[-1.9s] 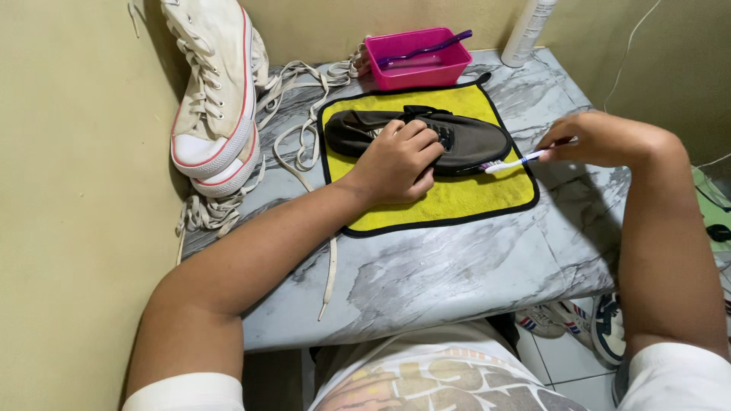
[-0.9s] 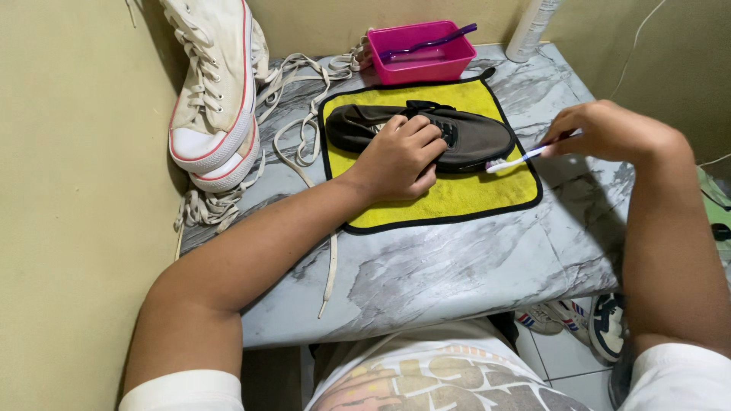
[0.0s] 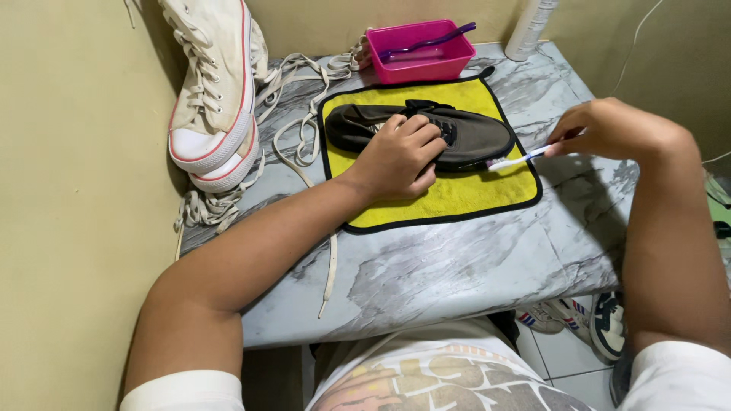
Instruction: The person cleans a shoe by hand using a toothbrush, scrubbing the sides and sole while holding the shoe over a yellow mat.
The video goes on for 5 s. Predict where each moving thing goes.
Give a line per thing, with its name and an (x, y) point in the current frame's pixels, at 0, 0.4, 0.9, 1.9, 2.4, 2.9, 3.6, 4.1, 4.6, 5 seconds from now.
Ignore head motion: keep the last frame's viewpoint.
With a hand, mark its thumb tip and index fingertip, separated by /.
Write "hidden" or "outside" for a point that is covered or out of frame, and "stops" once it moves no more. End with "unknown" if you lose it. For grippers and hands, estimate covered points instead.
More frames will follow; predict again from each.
dark gray sneaker with black laces: (420, 137) (419, 137) (419, 137) (419, 137) (419, 138) (420, 136) (414, 128) (414, 123) stops
white and blue toothbrush: (543, 150) (546, 147) (547, 141) (541, 138) (536, 92) (522, 102) (506, 133) (533, 91) (530, 102) (534, 112)
left hand: (435, 169)/(438, 150) (434, 168)/(438, 149) (435, 169)/(440, 148) (434, 168)/(437, 150) (445, 174)/(442, 146) (449, 170)/(439, 147) (416, 109)/(431, 110) (430, 144)/(446, 110) stops
right hand: (548, 154)/(550, 153) (555, 151)/(557, 149) (553, 146)/(552, 141) (547, 143)/(537, 137) (531, 97)/(536, 128) (501, 120)/(515, 135) (489, 143)/(480, 164) (531, 94)/(514, 95) (521, 86)/(545, 123) (526, 98)/(549, 123)

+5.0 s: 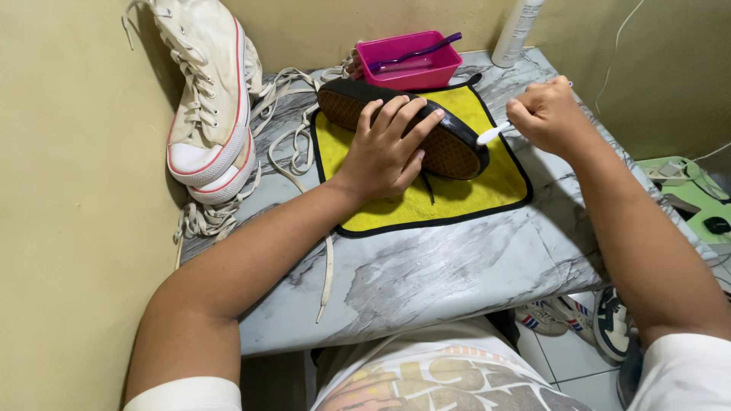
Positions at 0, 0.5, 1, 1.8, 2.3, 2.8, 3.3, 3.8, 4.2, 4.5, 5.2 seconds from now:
white and blue toothbrush: (522, 115) (518, 120) (513, 131) (513, 138) (526, 110) (510, 110) (481, 109) (468, 104) (470, 106) (478, 115) (476, 107)
left hand: (424, 154)/(438, 115) (420, 152)/(441, 111) (420, 154)/(441, 113) (424, 154)/(439, 115) (423, 154)/(438, 116) (405, 139)/(416, 103) (391, 129)/(407, 97) (374, 117)/(388, 93) (375, 121)/(386, 92) stops
right hand: (513, 102)/(537, 126) (505, 107)/(529, 126) (498, 113)/(520, 133) (507, 123)/(531, 140) (519, 82)/(516, 121) (506, 116)/(494, 108) (482, 111)/(467, 101) (469, 101)/(454, 100) (475, 107)/(453, 111) (484, 116)/(462, 106) (476, 110)/(462, 99)

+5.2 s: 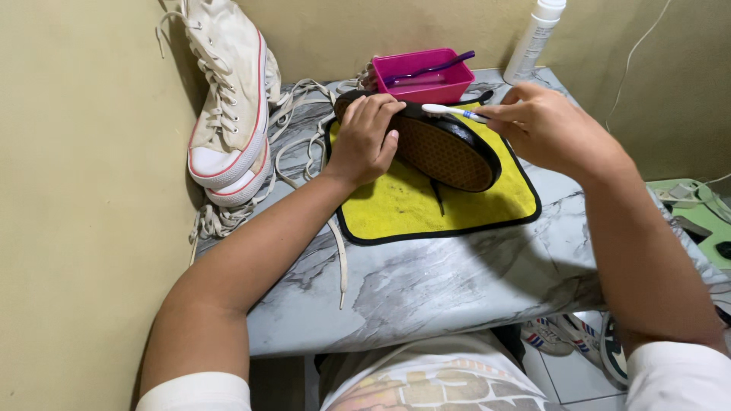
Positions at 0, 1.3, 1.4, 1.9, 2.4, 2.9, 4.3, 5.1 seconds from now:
white and blue toothbrush: (491, 121) (513, 127) (496, 126) (481, 115) (513, 84) (511, 90) (516, 99) (511, 101)
right hand: (491, 124)/(477, 112) (519, 137)/(499, 121) (497, 131)/(482, 118) (483, 117)/(467, 114) (518, 90)/(497, 90) (512, 97)/(490, 99) (518, 105)/(498, 97) (508, 113)/(488, 103)

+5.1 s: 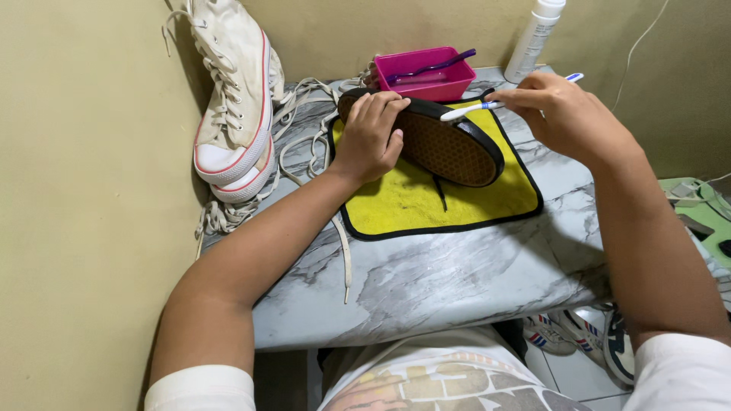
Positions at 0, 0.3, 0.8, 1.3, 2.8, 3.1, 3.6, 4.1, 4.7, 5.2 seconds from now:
white and blue toothbrush: (513, 97) (507, 92) (498, 94) (497, 90) (500, 102) (510, 100) (510, 89) (497, 91) (490, 95) (509, 83)
right hand: (510, 109)/(490, 100) (504, 101)/(485, 91) (494, 103)/(473, 96) (498, 98)/(475, 91) (504, 105)/(476, 102) (511, 105)/(490, 97) (508, 97)/(486, 91) (493, 98)/(475, 92) (484, 103)/(467, 96) (505, 92)/(487, 87)

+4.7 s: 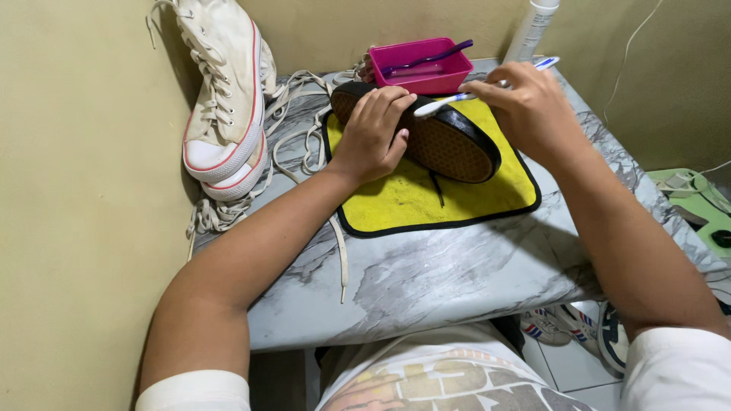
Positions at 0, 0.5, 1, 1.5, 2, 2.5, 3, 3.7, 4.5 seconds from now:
white and blue toothbrush: (487, 88) (506, 76) (514, 83) (524, 68) (514, 110) (504, 118) (518, 126) (516, 138) (531, 95)
right hand: (480, 96)/(463, 89) (502, 85)/(484, 79) (516, 91)/(492, 91) (541, 75)/(488, 78) (527, 130)/(481, 108) (500, 131)/(467, 120) (522, 144)/(478, 131) (534, 150)/(480, 142) (517, 102)/(498, 90)

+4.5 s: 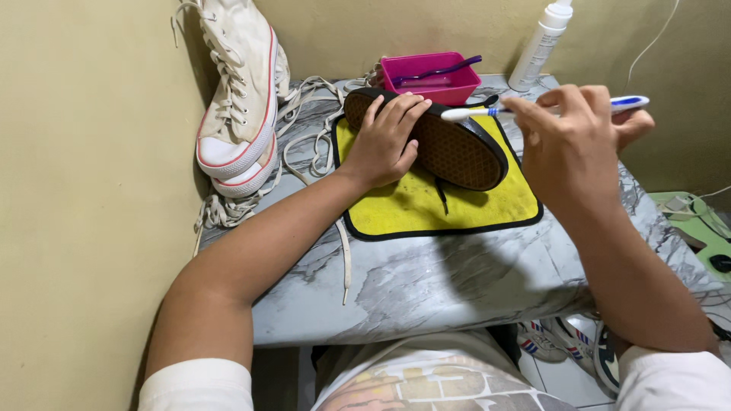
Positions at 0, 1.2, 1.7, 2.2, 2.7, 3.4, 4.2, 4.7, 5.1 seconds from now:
dark gray sneaker with black laces: (426, 138) (424, 151) (444, 154) (449, 151) (439, 147) (433, 142) (453, 139) (440, 144) (439, 141)
white and blue toothbrush: (539, 110) (489, 152) (509, 104) (514, 101) (527, 109) (524, 113) (536, 105) (538, 106) (531, 110)
left hand: (415, 145)/(429, 104) (392, 150)/(409, 126) (412, 126)/(423, 129) (427, 132)/(422, 128) (408, 102)/(415, 90) (467, 192)/(498, 164) (448, 162)/(467, 143) (360, 99)/(363, 87) (420, 136)/(431, 135)
right hand: (525, 116)/(507, 103) (481, 129)/(482, 160) (494, 98)/(488, 116) (485, 95)/(495, 108) (493, 105)/(514, 110) (491, 112)/(503, 121) (498, 104)/(519, 113) (506, 106)/(513, 118) (501, 103)/(512, 116)

